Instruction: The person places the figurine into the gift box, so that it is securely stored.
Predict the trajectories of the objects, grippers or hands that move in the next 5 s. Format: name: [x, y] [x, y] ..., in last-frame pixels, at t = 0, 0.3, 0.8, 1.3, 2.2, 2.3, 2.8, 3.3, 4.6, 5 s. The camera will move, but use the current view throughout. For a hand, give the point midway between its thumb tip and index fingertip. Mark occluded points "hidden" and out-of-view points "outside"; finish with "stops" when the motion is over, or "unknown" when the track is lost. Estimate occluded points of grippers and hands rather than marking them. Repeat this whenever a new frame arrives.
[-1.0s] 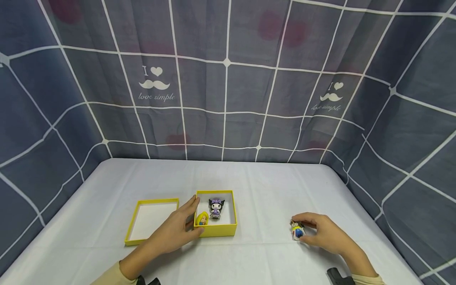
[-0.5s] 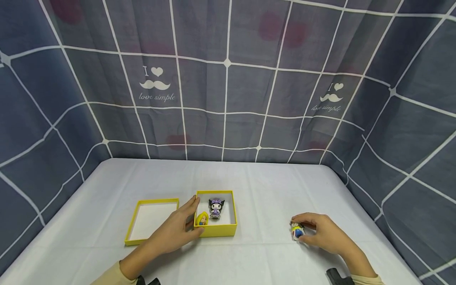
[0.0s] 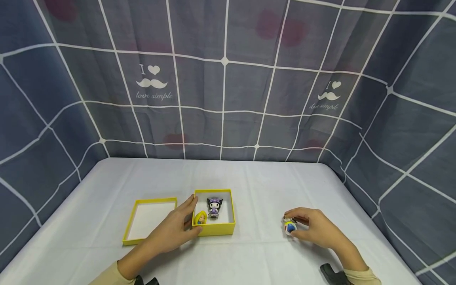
small blue, white and yellow figurine: [289, 226] [283, 222] [271, 217] [260, 212] [238, 210] [236, 210] [229, 211] [226, 212] [223, 216] [222, 218]
right hand: [287, 228] [281, 224] [268, 219] [256, 216] [234, 213] [232, 213] [225, 214] [222, 214] [221, 219] [221, 219]

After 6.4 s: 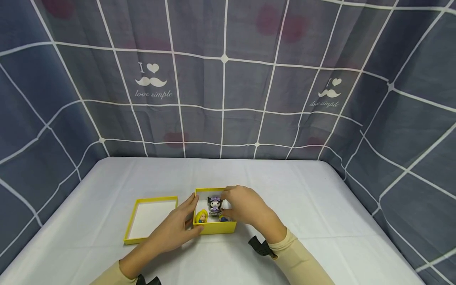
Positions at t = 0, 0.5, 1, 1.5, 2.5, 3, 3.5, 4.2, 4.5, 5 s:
yellow gift box lid: [151, 219] [151, 219] [151, 219] [151, 219] [151, 219] [155, 218] [156, 218] [155, 201] [162, 192] [181, 183]
left hand: [197, 213] [198, 212] [194, 206] [174, 193] [139, 204] [137, 210] [137, 212] [135, 196] [145, 190] [157, 180]
right hand: [219, 209] [211, 202] [201, 203] [181, 203] [157, 215] [158, 218] [163, 221] [166, 204] [175, 196] [195, 187]

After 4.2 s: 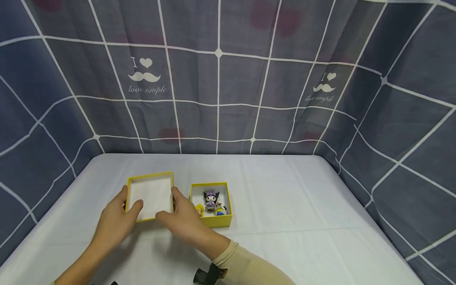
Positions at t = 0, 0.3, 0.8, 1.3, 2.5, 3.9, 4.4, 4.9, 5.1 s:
yellow gift box lid: [150, 197] [157, 188] [175, 179] [188, 175] [204, 177] [208, 195] stops
left hand: [129, 193] [140, 186] [152, 176] [160, 168] [180, 176] [187, 215] [190, 215] stops
right hand: [161, 200] [170, 192] [190, 182] [203, 179] [224, 175] [220, 204] stops

